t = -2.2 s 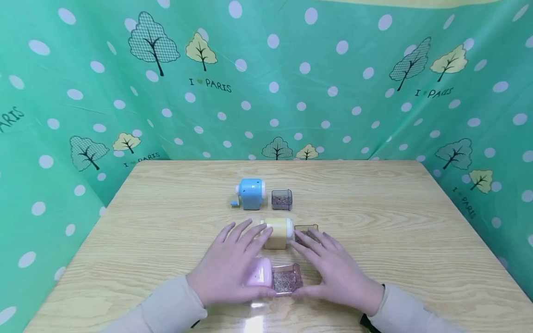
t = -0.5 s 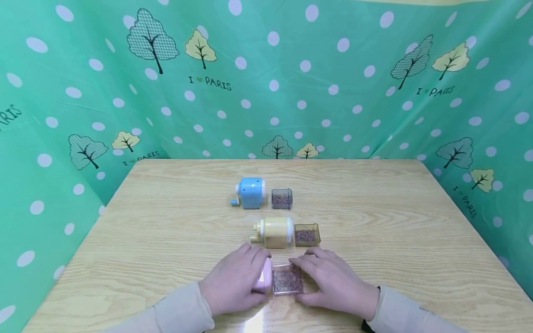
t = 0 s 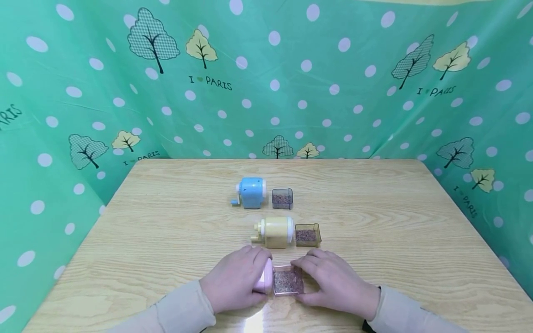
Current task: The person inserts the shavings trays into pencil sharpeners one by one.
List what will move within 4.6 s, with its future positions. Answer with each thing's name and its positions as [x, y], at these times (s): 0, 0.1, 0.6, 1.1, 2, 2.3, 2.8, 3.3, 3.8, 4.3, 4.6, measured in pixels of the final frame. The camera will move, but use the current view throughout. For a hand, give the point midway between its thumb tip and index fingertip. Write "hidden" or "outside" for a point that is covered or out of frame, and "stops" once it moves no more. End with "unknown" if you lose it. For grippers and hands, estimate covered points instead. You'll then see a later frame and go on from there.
right hand: [292, 283] [292, 284] [291, 284] [287, 282] [282, 281] stops

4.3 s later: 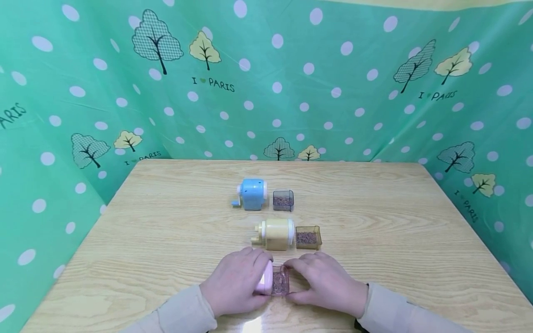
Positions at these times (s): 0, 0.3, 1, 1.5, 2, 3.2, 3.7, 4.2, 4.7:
right hand: [282, 283] [281, 284] [279, 283] [278, 283] [277, 282] [274, 283] [272, 283] stops

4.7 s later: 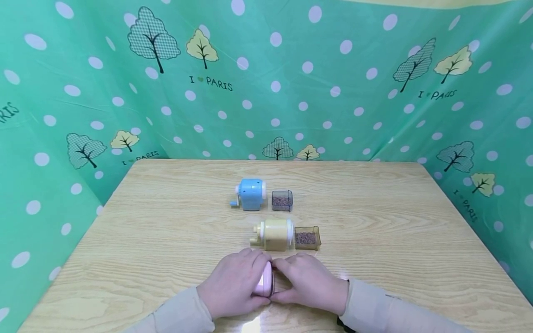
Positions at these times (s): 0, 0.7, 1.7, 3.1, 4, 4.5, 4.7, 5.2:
left hand: [267, 283] [267, 284] [268, 284] [278, 270] [286, 236] [289, 227] stops
right hand: [267, 286] [265, 287] [267, 287] [277, 268] [295, 234] [301, 226] [303, 228] [306, 235]

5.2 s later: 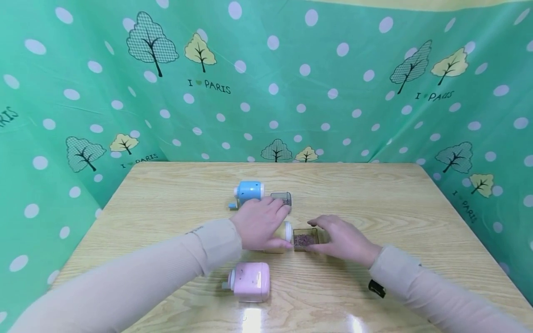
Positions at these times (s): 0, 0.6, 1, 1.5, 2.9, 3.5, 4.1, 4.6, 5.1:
left hand: [288, 228] [288, 230] [288, 230] [288, 231] [282, 241] stops

